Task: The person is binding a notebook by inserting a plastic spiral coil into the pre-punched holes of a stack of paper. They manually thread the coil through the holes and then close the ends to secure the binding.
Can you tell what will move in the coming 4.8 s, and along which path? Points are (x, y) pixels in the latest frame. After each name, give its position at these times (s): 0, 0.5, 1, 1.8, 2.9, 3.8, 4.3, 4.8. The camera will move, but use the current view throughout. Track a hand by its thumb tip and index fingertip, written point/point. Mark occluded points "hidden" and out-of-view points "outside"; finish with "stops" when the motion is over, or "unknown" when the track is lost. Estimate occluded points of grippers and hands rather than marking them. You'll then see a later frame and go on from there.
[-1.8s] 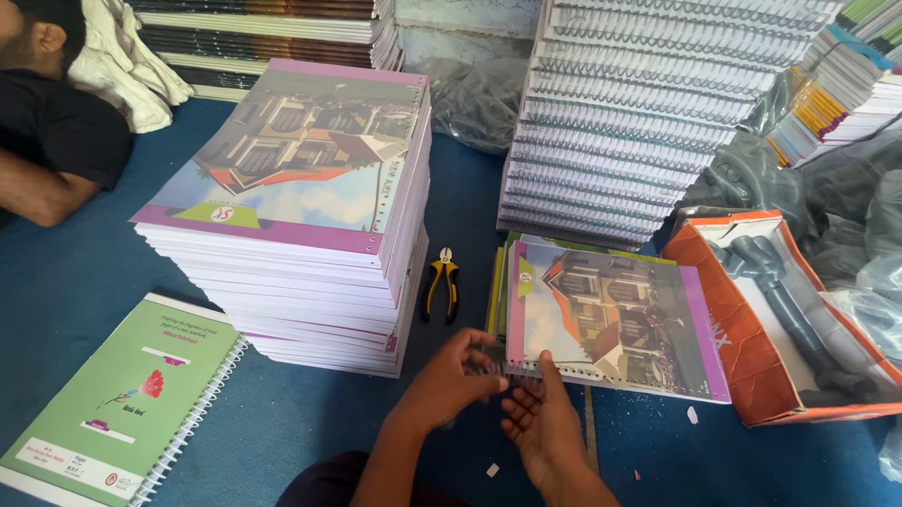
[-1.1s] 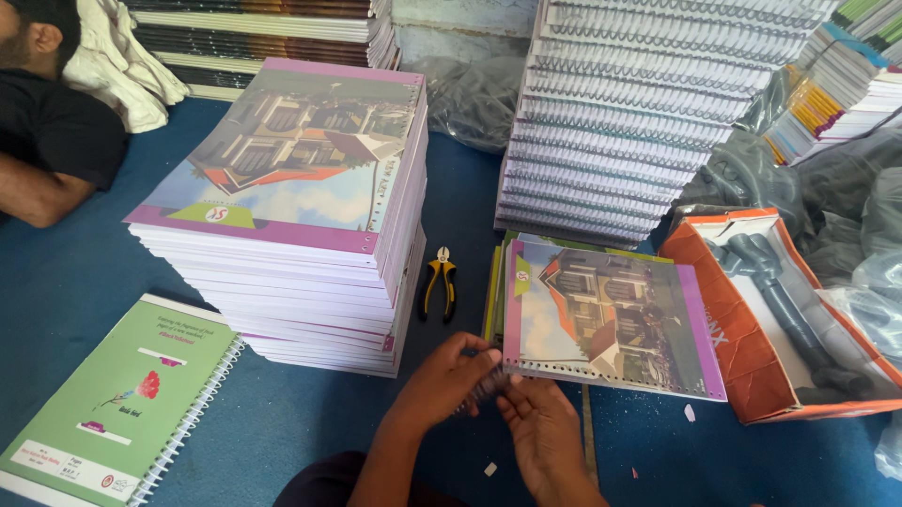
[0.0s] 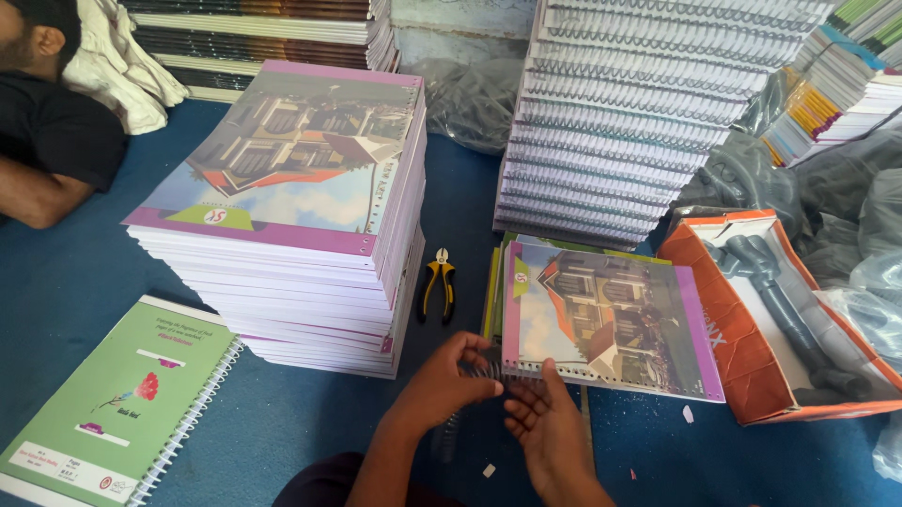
left hand: (500, 387)/(489, 345) (508, 376)/(496, 342) (502, 387)/(490, 343) (494, 364)/(491, 366) (497, 365)/(492, 354) (501, 364)/(496, 355) (498, 358)/(498, 361) (503, 372)/(495, 350)
right hand: (551, 361)/(521, 381) (553, 360)/(528, 371) (537, 363)/(528, 368) (546, 369)/(527, 369) (555, 366)/(539, 363) (537, 376)/(527, 370) (565, 373)/(536, 367) (570, 361)/(538, 371)

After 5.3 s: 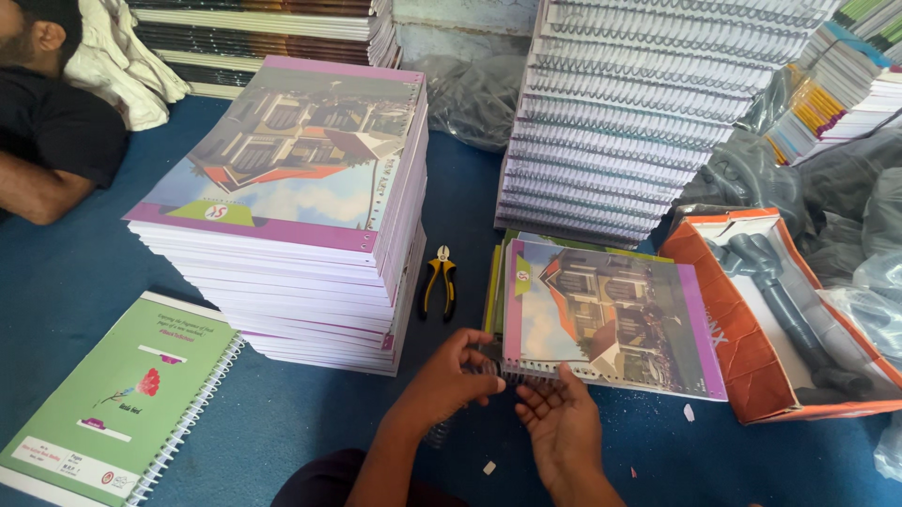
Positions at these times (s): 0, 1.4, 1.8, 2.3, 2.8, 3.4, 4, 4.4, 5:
plastic spiral coil: (489, 368) (488, 378) (476, 393) (491, 366) (494, 367) (492, 370) (493, 369) stops
left hand: (501, 386)/(491, 340) (496, 358)/(491, 352) (499, 367)/(491, 352) (500, 371)/(489, 341) (502, 371)/(487, 342) (507, 381)/(496, 345) (493, 355)/(489, 345) (491, 351)/(485, 343) (495, 360)/(487, 345)
right hand: (568, 363)/(542, 369) (545, 370)/(538, 365) (580, 372)/(546, 368) (577, 361)/(549, 370) (551, 369)/(546, 364) (550, 359)/(535, 369) (550, 372)/(544, 365) (581, 367)/(549, 364) (581, 353)/(545, 369)

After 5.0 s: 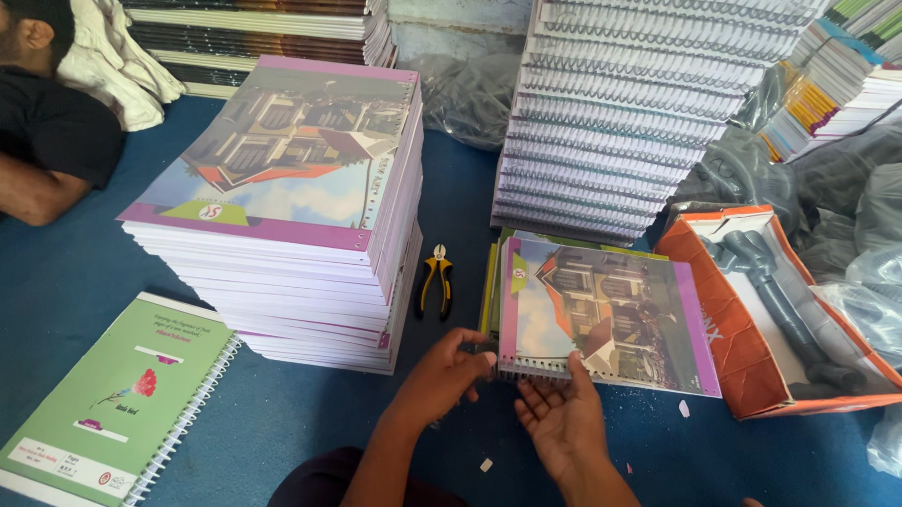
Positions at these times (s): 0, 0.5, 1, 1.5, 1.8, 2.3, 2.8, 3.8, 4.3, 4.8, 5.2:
purple notebook with house cover: (606, 311) (617, 315) (616, 318) (608, 311) (612, 313) (610, 312) (609, 311) (609, 312) (611, 311) (619, 313) (625, 322)
left hand: (492, 359)/(485, 344) (492, 345)/(480, 344) (527, 364)/(525, 360) (504, 348)/(513, 356) (525, 366)/(517, 359) (514, 359)/(505, 349) (507, 347)/(504, 356) (499, 350)/(512, 353) (509, 339)/(513, 361) (523, 338)/(527, 335) (526, 345)/(522, 350)
right hand: (578, 351)/(543, 368) (575, 336)/(544, 374) (579, 338)/(549, 380) (561, 369)/(560, 365) (578, 357)/(560, 361) (571, 356)/(554, 374) (584, 380)/(570, 368) (583, 356)/(560, 382) (567, 371)/(563, 358) (576, 351)/(565, 355) (580, 345)/(565, 367)

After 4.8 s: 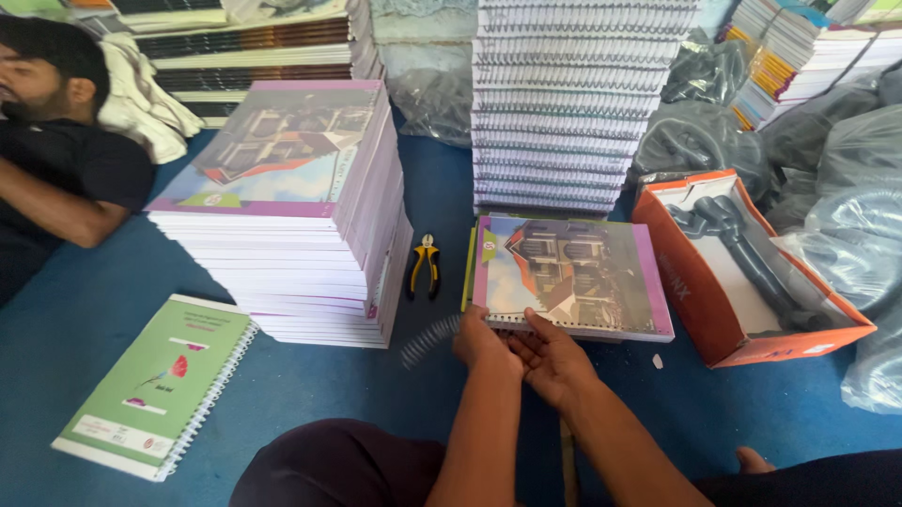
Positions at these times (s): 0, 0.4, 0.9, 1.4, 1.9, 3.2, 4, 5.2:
plastic spiral coil: (461, 324) (466, 331) (466, 330) (464, 329) (459, 341) (481, 336) stops
left hand: (481, 306)/(488, 305) (486, 313)/(485, 318) (476, 310)/(482, 314) (486, 323)/(479, 322) (477, 334)/(477, 328) (489, 333)/(485, 328) (489, 319)/(484, 334) (490, 318)/(478, 334)
right hand: (530, 314)/(525, 320) (537, 309)/(527, 332) (543, 325)/(528, 330) (544, 320)/(522, 336) (544, 339)/(528, 346) (540, 334)/(531, 349) (554, 335)/(540, 332) (559, 338)/(536, 339)

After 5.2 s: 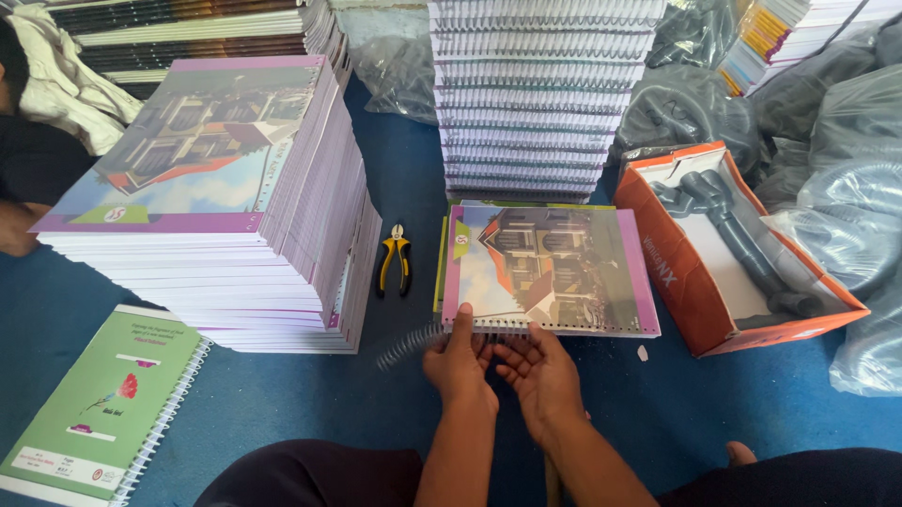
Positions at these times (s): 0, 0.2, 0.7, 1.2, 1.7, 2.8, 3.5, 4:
plastic spiral coil: (454, 328) (460, 327) (459, 327) (471, 328) stops
right hand: (537, 324)/(516, 326) (543, 317)/(516, 335) (524, 329)/(524, 325) (519, 333)/(522, 324) (553, 324)/(524, 328) (533, 328)/(534, 322) (548, 316)/(529, 326) (560, 319)/(532, 333)

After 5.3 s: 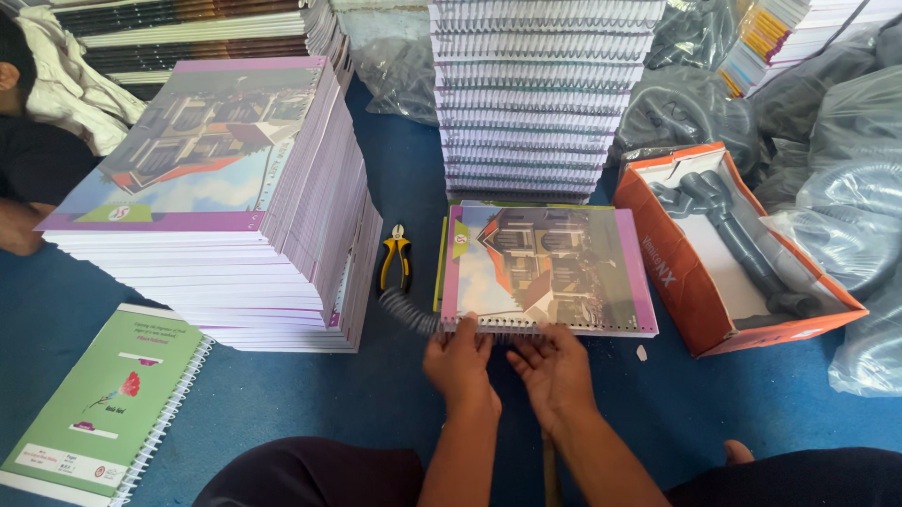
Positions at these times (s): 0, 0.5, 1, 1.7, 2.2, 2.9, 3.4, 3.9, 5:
right hand: (545, 319)/(536, 320) (564, 318)/(533, 320) (564, 315)/(535, 329) (543, 319)/(536, 318) (558, 321)/(537, 326) (555, 311)/(535, 330) (570, 315)/(538, 338) (557, 318)/(544, 317) (566, 311)/(541, 327)

